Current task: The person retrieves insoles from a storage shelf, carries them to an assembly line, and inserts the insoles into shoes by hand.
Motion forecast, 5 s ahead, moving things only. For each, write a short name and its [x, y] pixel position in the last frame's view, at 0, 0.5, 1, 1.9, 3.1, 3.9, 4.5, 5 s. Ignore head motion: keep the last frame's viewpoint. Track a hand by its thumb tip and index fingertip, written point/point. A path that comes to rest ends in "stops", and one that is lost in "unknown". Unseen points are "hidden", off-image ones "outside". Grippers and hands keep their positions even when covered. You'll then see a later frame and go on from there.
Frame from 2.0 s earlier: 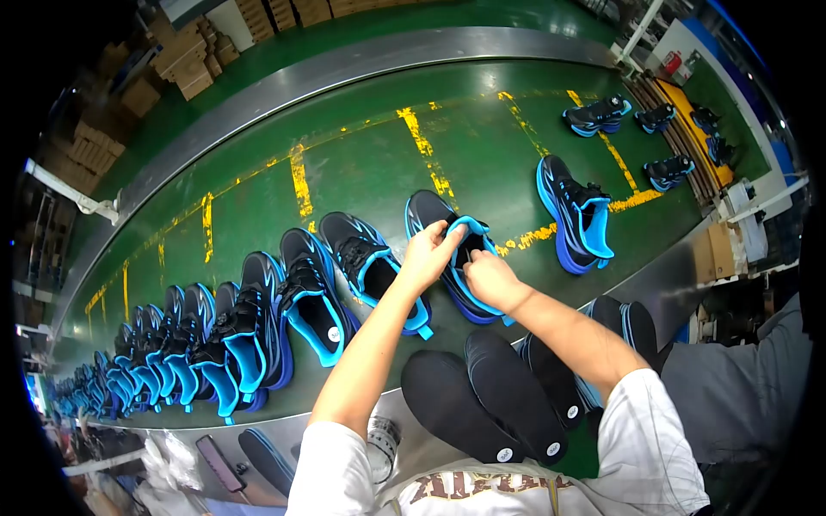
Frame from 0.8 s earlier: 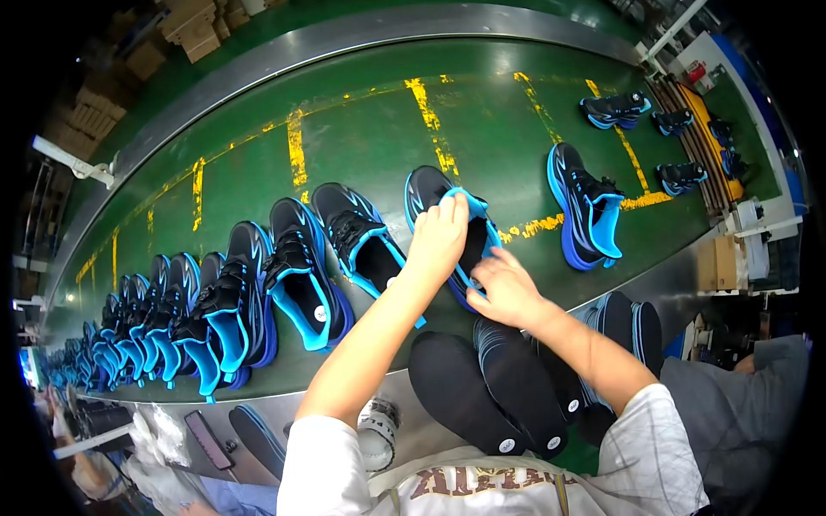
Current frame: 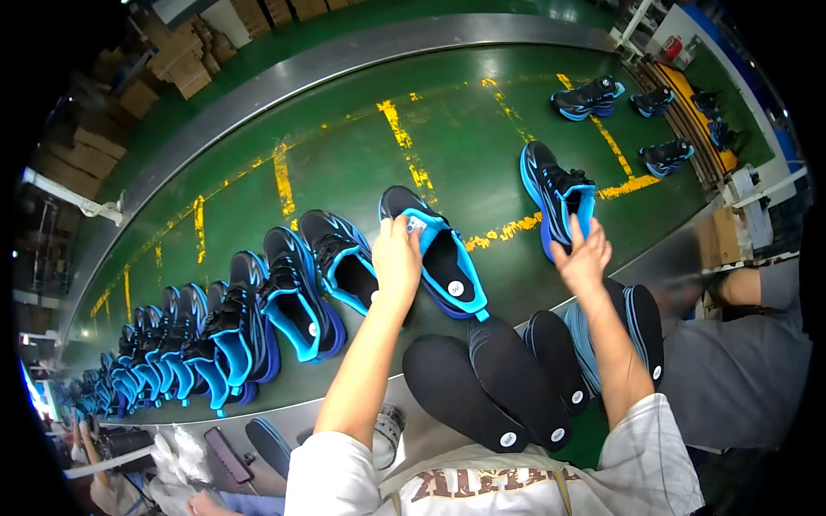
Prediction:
black and blue sneaker: [558, 200] [521, 235] [539, 242] [528, 224] [521, 226] [513, 230] [518, 223] [521, 224]
black insole with blue underside: [519, 382] [519, 382] [528, 369] [586, 275] [533, 243] [517, 240] [531, 240] [539, 247]
left hand: [416, 231]/[405, 218] [423, 231]/[413, 230] [428, 222]/[432, 231] [539, 190]/[520, 190] [529, 195]/[513, 202] [521, 196]/[506, 206] [521, 199]/[520, 188] [525, 227]/[527, 210]
right hand: [557, 246]/[567, 227] [534, 306]/[538, 282] [544, 423]/[568, 386] [593, 267]/[592, 269] [554, 270]/[558, 259] [531, 258]/[529, 253] [546, 275]/[554, 273] [571, 292]/[568, 287]

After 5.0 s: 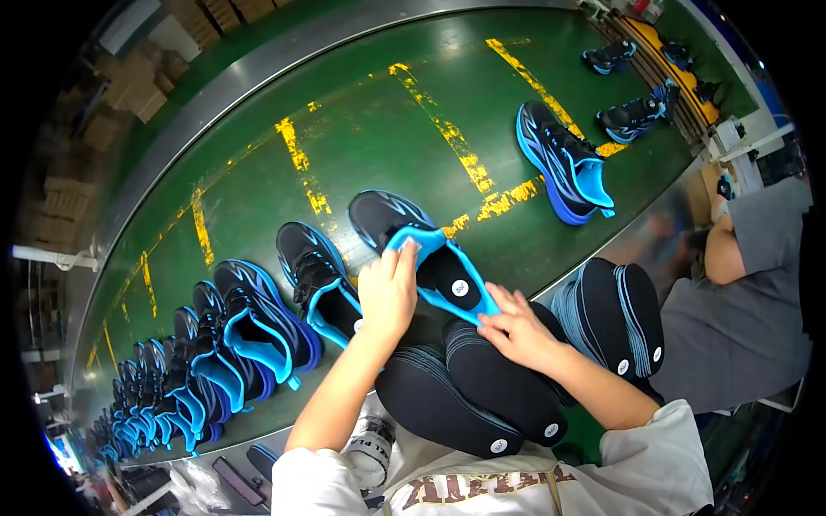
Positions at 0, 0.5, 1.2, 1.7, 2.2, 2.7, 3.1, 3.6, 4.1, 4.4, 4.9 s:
black and blue sneaker: [419, 252] [404, 246] [406, 249] [396, 244] stops
black and blue sneaker: [563, 164] [563, 164] [540, 179] [502, 224] [502, 210] [500, 197] [513, 214] [514, 212] stops
black insole with blue underside: [445, 275] [428, 256] [423, 259] [420, 251] stops
black insole with blue underside: [440, 405] [440, 405] [440, 405] [440, 405] [484, 379] [487, 383] [595, 242] [518, 226] [513, 230] [510, 225] [494, 219]
left hand: [413, 264]/[409, 244] [386, 229]/[373, 213] [377, 228]/[367, 232] [329, 262]/[341, 270] [491, 219]/[476, 213] [516, 193]/[503, 161] [509, 165]/[489, 182] [502, 162]/[495, 182] [520, 175]/[500, 175] [527, 177]/[502, 177] [519, 172]/[500, 180]
right hand: [483, 332]/[482, 323] [468, 294]/[466, 285] [550, 226]/[556, 214] [496, 452]/[498, 427] [544, 437]/[550, 398] [561, 423]/[549, 384] [649, 279]/[652, 277] [579, 256]/[577, 253] [570, 232]/[571, 232] [569, 235]/[568, 233] [535, 222]/[535, 224]

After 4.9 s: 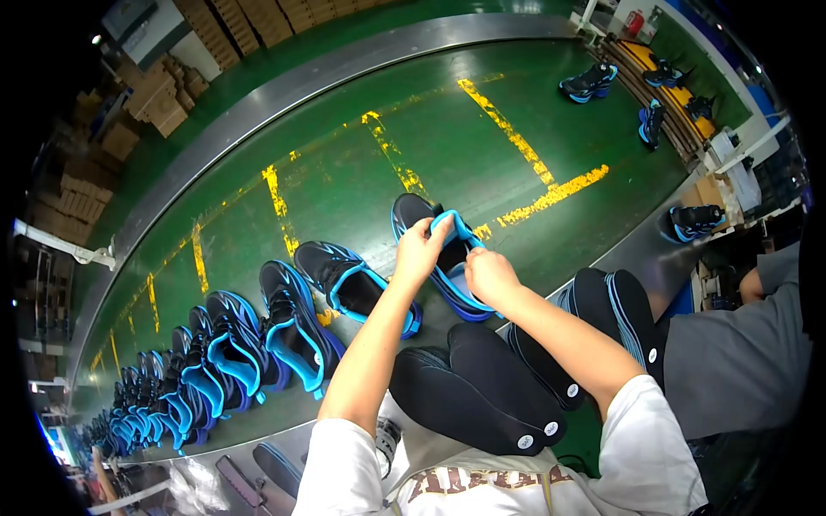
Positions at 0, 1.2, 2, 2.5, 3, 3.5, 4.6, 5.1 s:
black and blue sneaker: [447, 257] [446, 250] [448, 247] [442, 239] [439, 235] [440, 234] [460, 240] [465, 250]
black insole with blue underside: [456, 261] [459, 254] [461, 253] [464, 259] [468, 265] [456, 247] [472, 252] [480, 262]
left hand: [449, 221]/[438, 228] [446, 216]/[441, 223] [448, 215]/[446, 219] [470, 227]/[453, 216] [459, 222]/[439, 209] [441, 212]/[431, 203] [442, 209]/[431, 210] [459, 235]/[455, 233]
right hand: [471, 268]/[473, 269] [467, 273]/[468, 268] [475, 281]/[463, 268] [427, 249]/[417, 235] [449, 258]/[440, 253] [469, 292]/[484, 279] [601, 354]/[602, 332] [680, 488]/[693, 480]

